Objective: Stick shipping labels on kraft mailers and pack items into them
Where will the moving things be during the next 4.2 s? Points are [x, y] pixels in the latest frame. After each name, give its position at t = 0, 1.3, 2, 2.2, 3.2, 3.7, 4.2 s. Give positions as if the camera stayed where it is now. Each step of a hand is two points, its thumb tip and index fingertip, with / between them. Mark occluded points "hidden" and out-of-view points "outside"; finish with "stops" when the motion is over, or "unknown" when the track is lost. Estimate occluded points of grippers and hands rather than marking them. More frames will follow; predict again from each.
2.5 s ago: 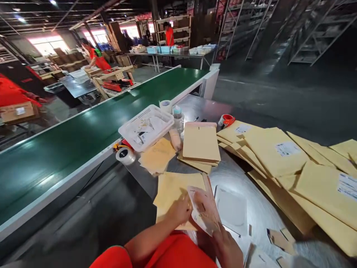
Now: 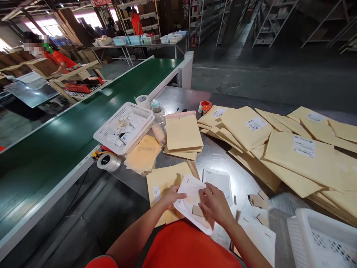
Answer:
white paper packet with brown card: [194, 203] [190, 200] [195, 195] [194, 194] [191, 199] stops
translucent yellowish printed bag: [163, 185] [163, 185] [160, 180] [147, 161] [167, 181] [168, 181] [171, 179]
left hand: [189, 197]/[187, 192] [190, 193]/[188, 193] [164, 175]/[163, 184] [152, 173]/[151, 178] [178, 191]/[180, 194] [177, 196]/[180, 196] [184, 196]/[186, 197]
right hand: [202, 202]/[202, 196] [185, 220]/[194, 203] [205, 209]/[200, 199] [203, 207]/[200, 198] [201, 206]/[194, 206] [202, 207]/[196, 207] [200, 204]/[197, 207]

